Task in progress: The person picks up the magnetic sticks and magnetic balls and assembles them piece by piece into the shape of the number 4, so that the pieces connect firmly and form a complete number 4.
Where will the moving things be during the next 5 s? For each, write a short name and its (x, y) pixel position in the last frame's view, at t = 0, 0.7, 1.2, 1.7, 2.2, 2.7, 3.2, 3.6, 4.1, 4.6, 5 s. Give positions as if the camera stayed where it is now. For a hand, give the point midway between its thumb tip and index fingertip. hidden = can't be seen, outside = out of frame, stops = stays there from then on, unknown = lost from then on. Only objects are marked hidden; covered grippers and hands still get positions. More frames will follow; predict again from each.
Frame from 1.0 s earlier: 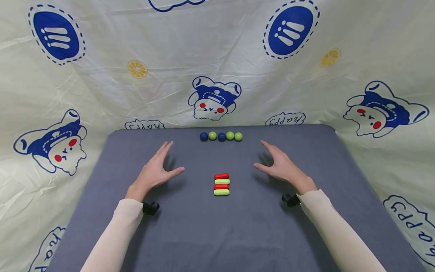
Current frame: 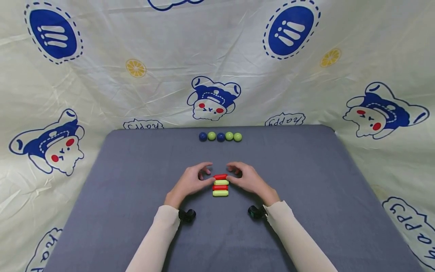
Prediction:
red magnetic stick: (220, 177) (220, 177) (220, 170) (221, 157) stops
left hand: (222, 170) (224, 176) (224, 169) (224, 156) (224, 155) (224, 158) (224, 158) (224, 158) (224, 157) (219, 149) (208, 133)
right hand: (234, 171) (232, 174) (232, 167) (232, 155) stops

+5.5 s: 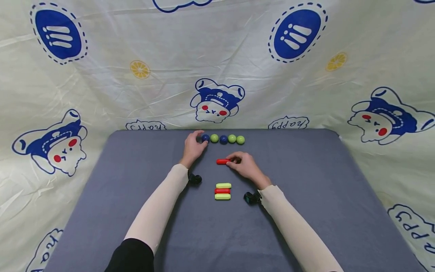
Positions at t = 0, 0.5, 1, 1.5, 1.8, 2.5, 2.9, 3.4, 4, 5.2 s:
blue magnetic ball: (205, 139) (205, 139) (202, 150) (207, 160) (207, 164) (208, 165) stops
left hand: (213, 136) (213, 138) (210, 148) (214, 159) (215, 163) stops
right hand: (234, 161) (234, 161) (234, 161) (235, 161) (235, 161) (236, 163) (233, 165) (232, 165) (232, 165) (252, 140)

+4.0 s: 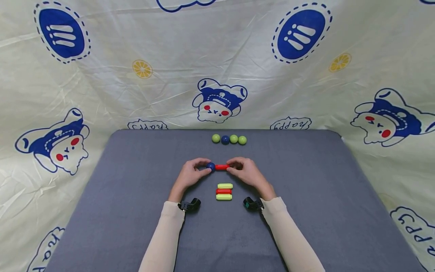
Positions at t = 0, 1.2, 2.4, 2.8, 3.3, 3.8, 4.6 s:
green magnetic ball: (243, 140) (243, 140) (242, 140) (242, 140) (242, 140) (243, 142) (241, 152)
right hand: (234, 166) (253, 140) (251, 139) (251, 139) (251, 139) (251, 141) (249, 152)

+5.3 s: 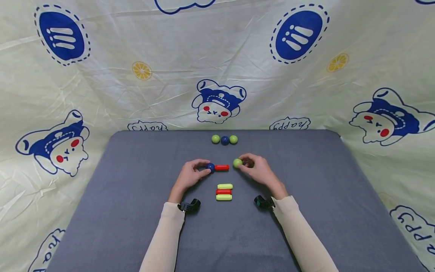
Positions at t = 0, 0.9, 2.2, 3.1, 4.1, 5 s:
red magnetic stick: (222, 168) (222, 168) (223, 167) (223, 165) (217, 164) (214, 160)
blue magnetic ball: (210, 168) (210, 168) (211, 167) (211, 164) (211, 155) (213, 153)
green magnetic ball: (237, 163) (233, 167) (234, 167) (234, 167) (222, 173) (216, 173)
left hand: (218, 166) (218, 166) (216, 165) (217, 166) (224, 167) (226, 171)
right hand: (246, 162) (242, 166) (243, 166) (243, 165) (233, 172) (233, 176)

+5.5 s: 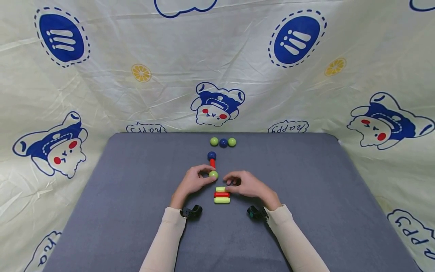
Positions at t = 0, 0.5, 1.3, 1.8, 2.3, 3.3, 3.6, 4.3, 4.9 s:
light green magnetic stick: (222, 189) (223, 189) (224, 185) (226, 180) (226, 175) stops
right hand: (231, 184) (232, 188) (234, 184) (236, 179) (237, 174) (235, 173) (235, 173) (235, 174) (238, 170)

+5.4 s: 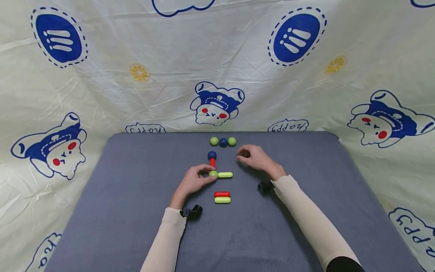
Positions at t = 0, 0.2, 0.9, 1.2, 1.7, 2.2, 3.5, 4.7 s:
green magnetic ball: (232, 141) (232, 141) (232, 141) (232, 141) (233, 143) (236, 150) (240, 169) (237, 175)
right hand: (244, 155) (246, 148) (241, 138) (240, 139) (242, 142) (245, 148) (249, 168) (246, 173)

